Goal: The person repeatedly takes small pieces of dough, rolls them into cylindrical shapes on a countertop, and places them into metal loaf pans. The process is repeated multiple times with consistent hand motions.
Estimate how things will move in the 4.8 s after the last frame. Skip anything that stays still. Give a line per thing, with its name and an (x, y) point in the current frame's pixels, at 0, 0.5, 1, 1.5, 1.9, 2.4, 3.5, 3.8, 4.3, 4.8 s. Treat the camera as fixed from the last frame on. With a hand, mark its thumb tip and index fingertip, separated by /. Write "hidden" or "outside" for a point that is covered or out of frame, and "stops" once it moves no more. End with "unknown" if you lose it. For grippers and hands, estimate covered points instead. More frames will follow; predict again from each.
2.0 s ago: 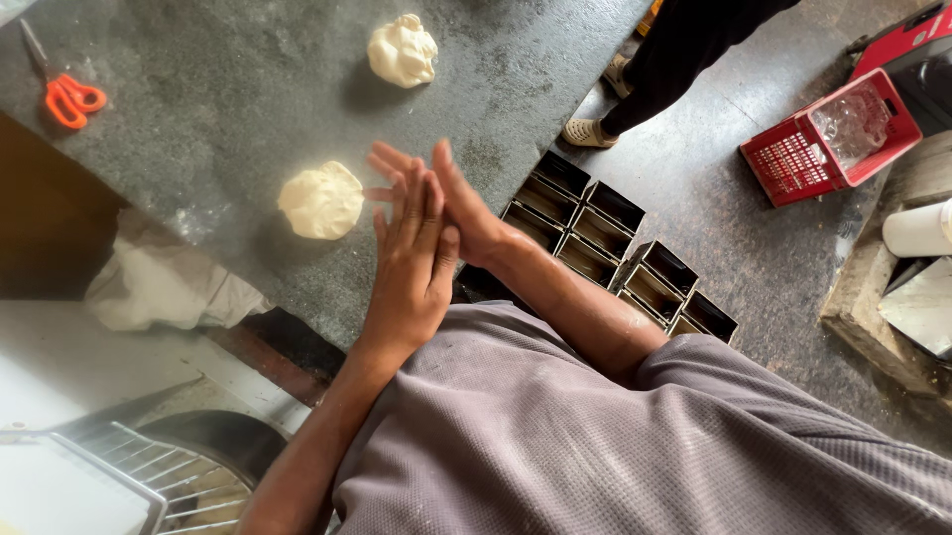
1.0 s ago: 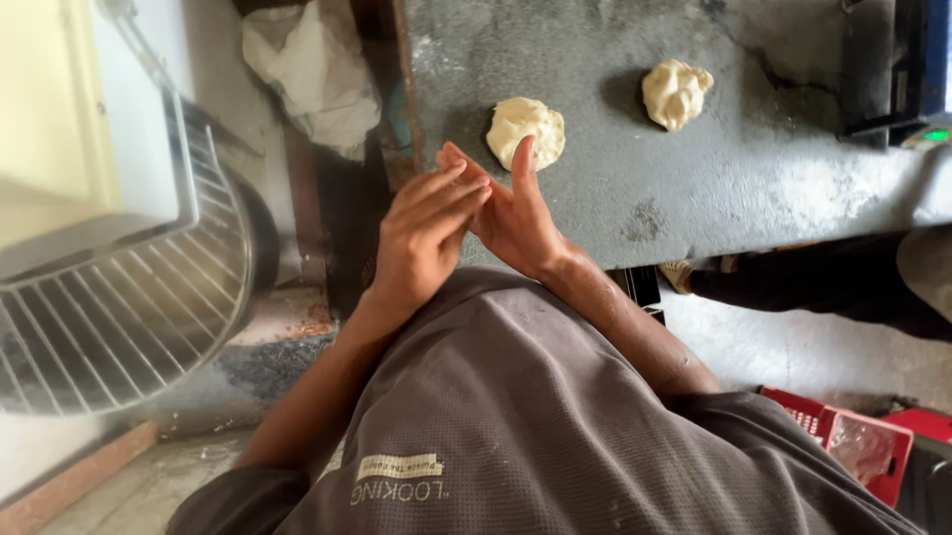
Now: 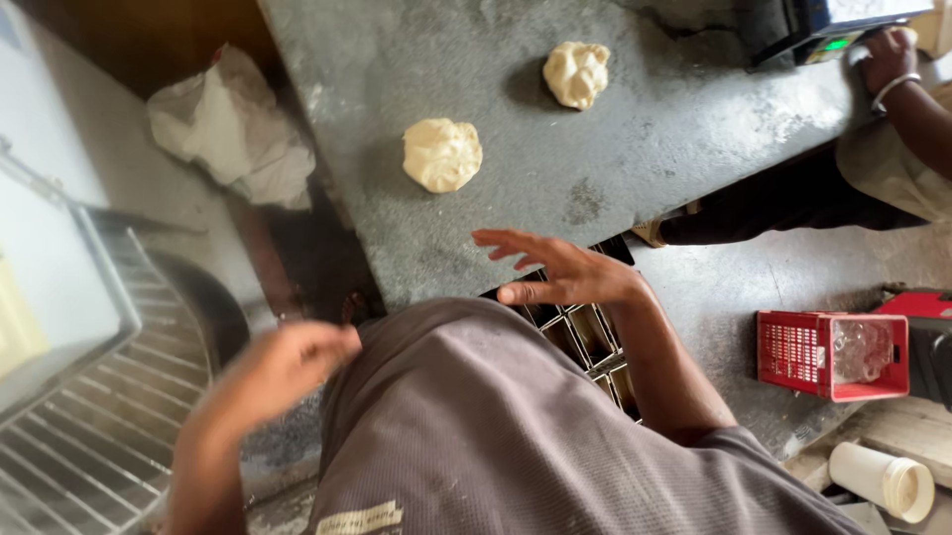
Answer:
lumpy dough piece: (576, 74) (576, 74) (576, 74) (576, 74) (503, 141) (483, 159) outside outside (502, 136) (513, 156)
smooth pale dough piece: (442, 155) (442, 155) (403, 159) (387, 49) stops
left hand: (350, 347)/(347, 337) (303, 367)/(275, 339) (397, 245)/(374, 205) (385, 234)/(360, 204) (443, 151)/(432, 149) (491, 116)/(455, 108) (409, 133)/(378, 117) (420, 133)/(389, 118) (406, 144)/(376, 129) (418, 122)/(410, 119)
right hand: (504, 295)/(479, 230) (554, 352)/(462, 290) (390, 163)/(399, 127) (541, 78)/(579, 27) (520, 142)/(516, 137) (519, 106)/(478, 122) outside outside (480, 163)/(496, 148) (499, 115)/(506, 140)

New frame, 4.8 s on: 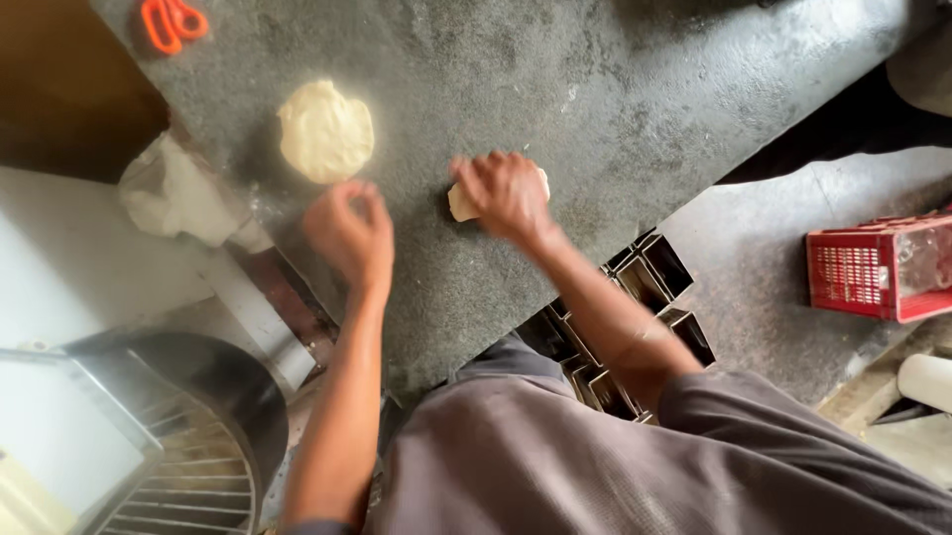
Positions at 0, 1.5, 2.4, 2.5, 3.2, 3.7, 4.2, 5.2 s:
lumpy dough piece: (498, 190) (483, 204) (473, 246) (472, 239) (477, 188) (462, 213) (446, 187) (435, 183)
left hand: (385, 187)/(374, 184) (467, 232)/(463, 192) (460, 211)/(455, 200) (469, 264)/(467, 253) (486, 99)/(467, 80) (461, 166)/(442, 118) (463, 172)/(448, 129) (433, 168)/(411, 127)
right hand: (473, 144)/(487, 162) (491, 226)/(498, 175) (461, 207)/(462, 194) (478, 254)/(476, 246) (531, 71)/(520, 72) (459, 155)/(474, 124) (443, 189)/(472, 131) (445, 177)/(453, 137)

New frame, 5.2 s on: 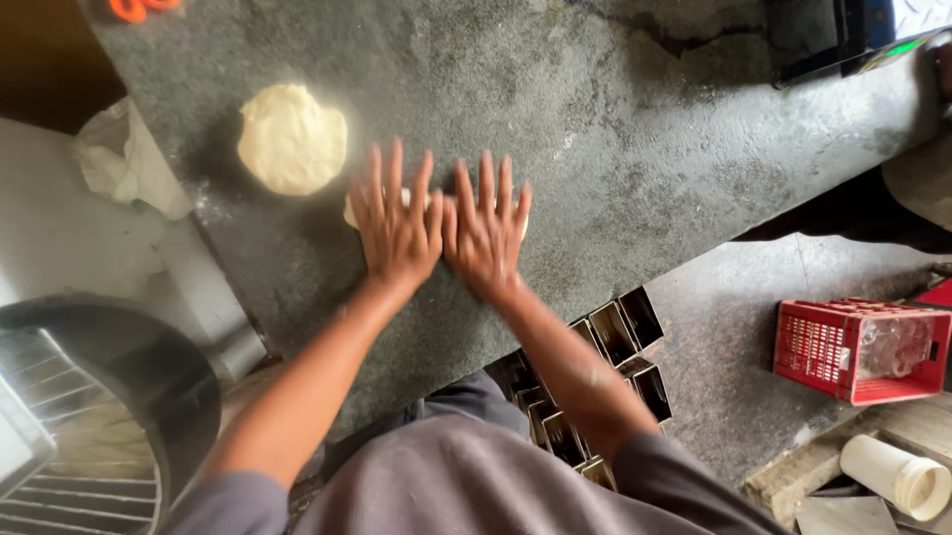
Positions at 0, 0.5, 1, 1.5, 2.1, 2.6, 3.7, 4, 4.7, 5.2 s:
lumpy dough piece: (437, 214) (431, 215) (472, 349) (590, 489) (573, 385) (573, 385) hidden hidden hidden hidden
smooth pale dough piece: (292, 140) (292, 140) (292, 140) hidden hidden hidden (362, 382) (286, 385) (362, 347) (406, 338)
left hand: (438, 199)/(422, 153) (417, 254)/(389, 197) (465, 353)/(457, 317) (612, 523)/(618, 496) (546, 391)/(552, 363) (553, 441)/(556, 404) (310, 352)/(337, 312) (204, 370)/(289, 343) (282, 333)/(246, 312) (277, 315)/(266, 308)
right hand: (449, 210)/(465, 168) (457, 249)/(498, 196) (538, 339)/(532, 327) (596, 461)/(582, 445) (547, 399)/(565, 411) (509, 448)/(530, 442) (396, 341)/(373, 323) (357, 395)/(392, 304) (347, 372)/(369, 339) (384, 296)/(402, 281)

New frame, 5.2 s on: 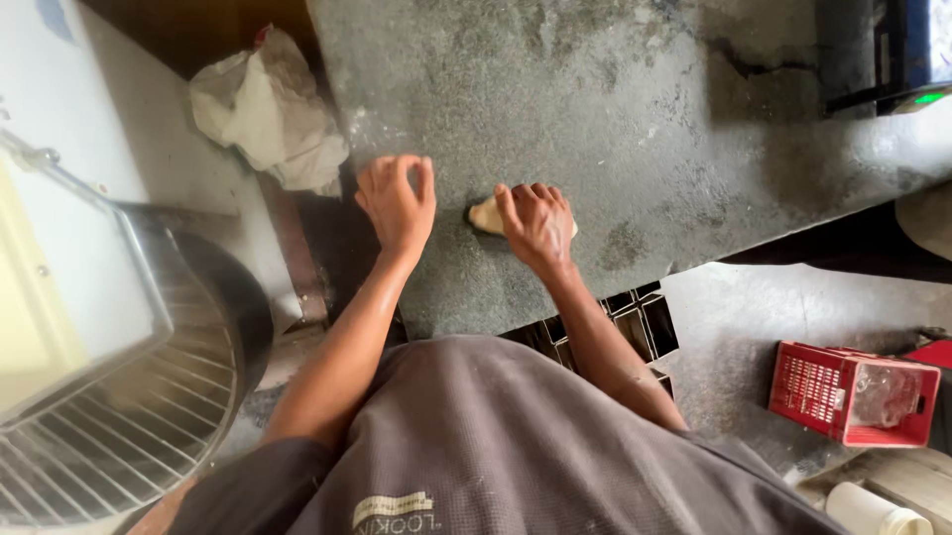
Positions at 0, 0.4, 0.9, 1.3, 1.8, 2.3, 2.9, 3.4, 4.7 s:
smooth pale dough piece: (516, 217) (511, 256) (517, 213) (517, 202) (518, 219) (502, 214) (506, 195) (513, 189) (514, 176)
left hand: (436, 167)/(426, 163) (521, 233)/(521, 191) (504, 154)/(501, 145) (450, 185)/(423, 162) (558, 164)/(527, 153) (525, 175)/(517, 171) (513, 215)/(513, 202) (540, 119)/(533, 80) (517, 169)/(516, 134)
right hand: (511, 174)/(518, 173) (504, 241)/(529, 201) (585, 187)/(591, 174) (610, 218)/(616, 209) (582, 150)/(591, 132) (534, 151)/(541, 156) (504, 196)/(509, 197) (543, 126)/(580, 107) (522, 173)/(543, 148)

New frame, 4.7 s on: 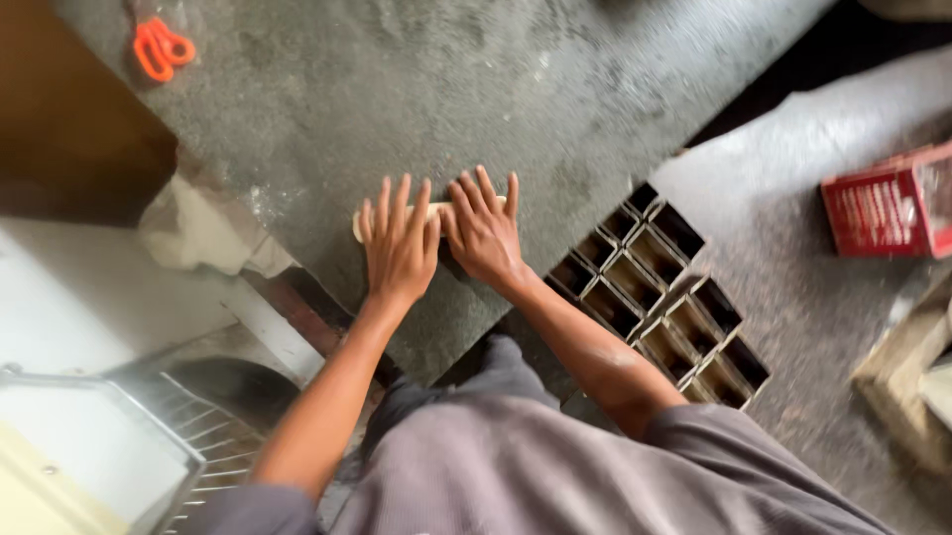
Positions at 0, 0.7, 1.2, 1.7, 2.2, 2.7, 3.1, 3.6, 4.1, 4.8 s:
smooth pale dough piece: (437, 217) (647, 374) (708, 357) (643, 418) stops
pale dough piece: hidden (494, 115) (494, 115) (494, 115) (494, 115) (480, 241) (511, 277) (481, 122) outside (528, 225)
left hand: (434, 214)/(419, 178) (556, 355)/(548, 326) (642, 357)/(644, 332) (597, 338)/(587, 306) (524, 333)/(520, 319) (428, 214)/(447, 208) (515, 266)/(482, 241) (401, 213)/(377, 205) (392, 238)/(368, 229) (418, 251)/(395, 243)
right hand: (445, 209)/(457, 172) (631, 374)/(628, 349) (668, 371)/(682, 368) (599, 380)/(601, 379) (557, 133)/(570, 118) (519, 223)/(511, 208) (539, 204)/(498, 214) outside outside (488, 212)/(513, 217)

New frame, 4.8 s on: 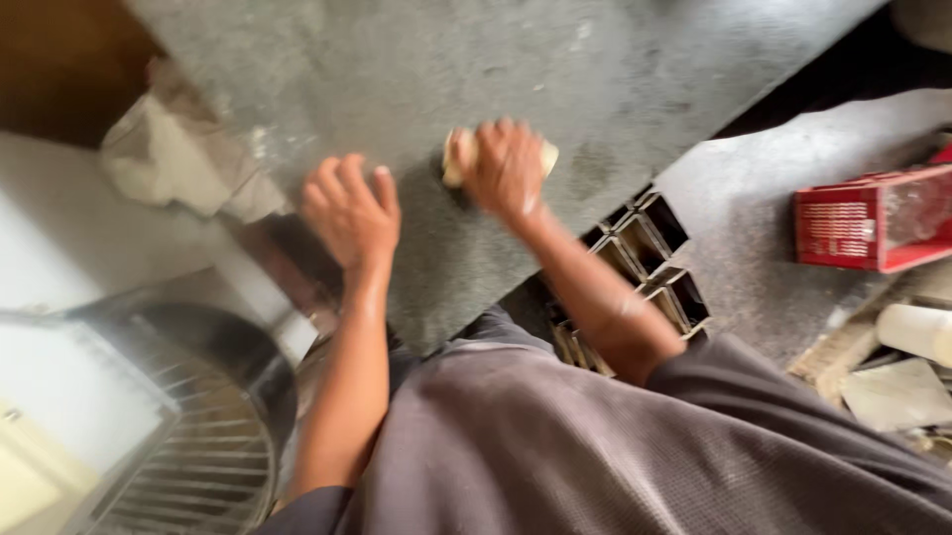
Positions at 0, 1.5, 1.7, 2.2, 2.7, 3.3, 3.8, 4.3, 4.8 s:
pale dough piece: (498, 156) (474, 145) (472, 141) (475, 147) (470, 156) (503, 156) (471, 154) (465, 130) (477, 104)
left hand: (380, 171)/(355, 159) (385, 135)/(367, 134) (461, 185)/(470, 133) (489, 69)/(459, 48) (474, 186)/(469, 181) (489, 98)/(481, 79) (474, 121)/(469, 77) (478, 120)/(483, 66) (479, 36)/outside
right hand: (458, 139)/(483, 148) (559, 130)/(562, 122) (489, 183)/(494, 151) (502, 75)/(513, 54) (477, 178)/(478, 170) (562, 75)/(573, 42) (473, 120)/(502, 72) (458, 119)/(497, 69) (489, 55)/(510, 9)

